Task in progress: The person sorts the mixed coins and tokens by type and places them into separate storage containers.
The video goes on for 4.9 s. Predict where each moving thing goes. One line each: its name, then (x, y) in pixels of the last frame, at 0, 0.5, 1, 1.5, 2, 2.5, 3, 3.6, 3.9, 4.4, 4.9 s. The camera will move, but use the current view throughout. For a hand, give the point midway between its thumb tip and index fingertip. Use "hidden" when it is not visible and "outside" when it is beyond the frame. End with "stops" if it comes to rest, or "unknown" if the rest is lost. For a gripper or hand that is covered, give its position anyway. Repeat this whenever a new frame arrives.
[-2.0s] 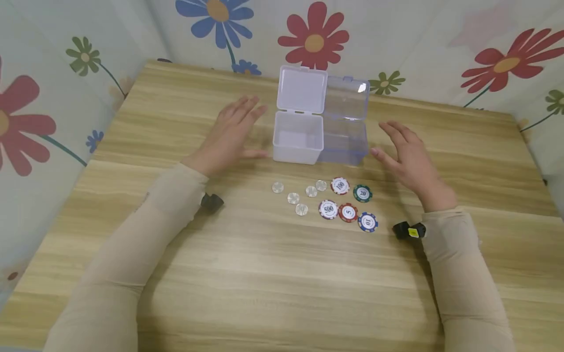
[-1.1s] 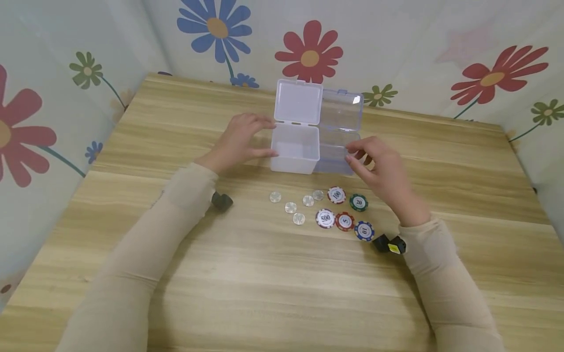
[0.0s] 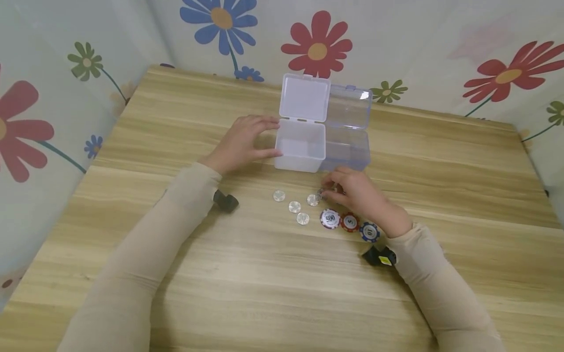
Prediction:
silver coin: (323, 194) (324, 192) (325, 192) (324, 193) (330, 176) (320, 155) (301, 145) hidden hidden hidden hidden
right hand: (316, 190) (316, 192) (317, 193) (319, 192) (327, 174) (317, 153) (297, 144) (283, 152) (282, 153) (281, 154) (283, 148)

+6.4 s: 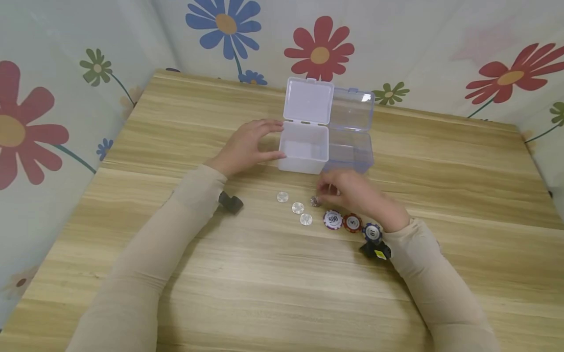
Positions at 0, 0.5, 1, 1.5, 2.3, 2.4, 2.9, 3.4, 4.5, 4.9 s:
silver coin: (316, 200) (315, 200) (316, 199) (316, 198) (317, 197) (318, 196) (319, 186) (315, 167) (294, 145) hidden
right hand: (311, 197) (308, 199) (309, 200) (309, 198) (311, 194) (312, 192) (314, 181) (312, 163) (289, 143) (284, 150)

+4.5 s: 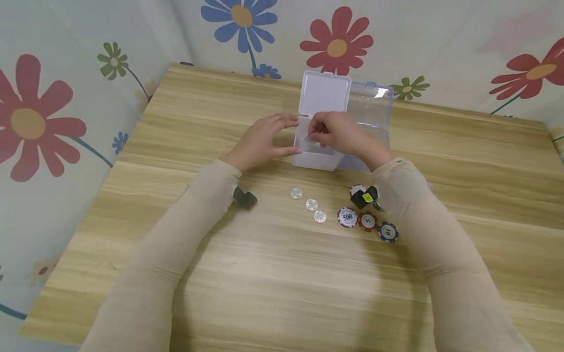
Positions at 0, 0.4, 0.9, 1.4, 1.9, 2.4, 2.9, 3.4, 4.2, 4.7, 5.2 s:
right hand: (304, 139) (299, 146) (300, 149) (302, 148) (303, 143) (308, 141) (310, 156) (302, 179) (293, 190) stops

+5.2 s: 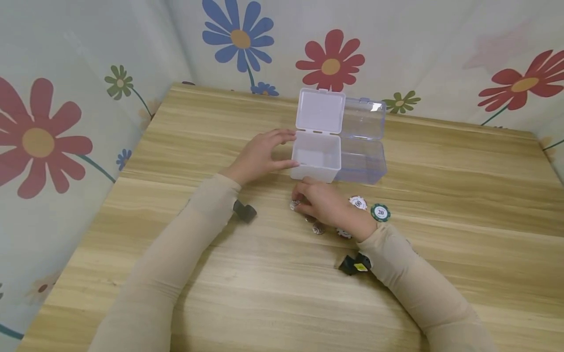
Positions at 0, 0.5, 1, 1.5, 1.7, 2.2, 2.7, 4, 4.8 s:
silver coin: (293, 205) (294, 205) (296, 204) (296, 205) (297, 206) (296, 205) (307, 191) (310, 155) hidden
right hand: (289, 203) (289, 203) (290, 202) (290, 202) (291, 203) (291, 201) (300, 185) (305, 152) (303, 158)

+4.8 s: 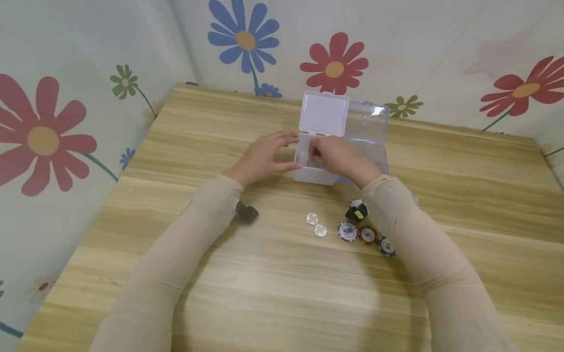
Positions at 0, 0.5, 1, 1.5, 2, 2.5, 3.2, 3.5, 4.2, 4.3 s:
right hand: (307, 158) (306, 161) (307, 163) (307, 163) (308, 160) (310, 157) (312, 186) (314, 200) (309, 217) (308, 218)

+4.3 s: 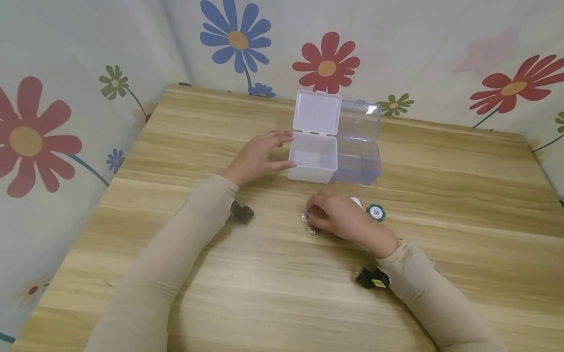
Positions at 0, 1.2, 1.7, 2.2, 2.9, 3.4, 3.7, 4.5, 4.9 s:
silver coin: (306, 217) (308, 216) (308, 217) (308, 219) (314, 204) (317, 181) (316, 167) (310, 156) (307, 156)
right hand: (302, 215) (303, 215) (302, 215) (302, 216) (309, 200) (312, 178) (311, 166) (304, 154) (301, 155)

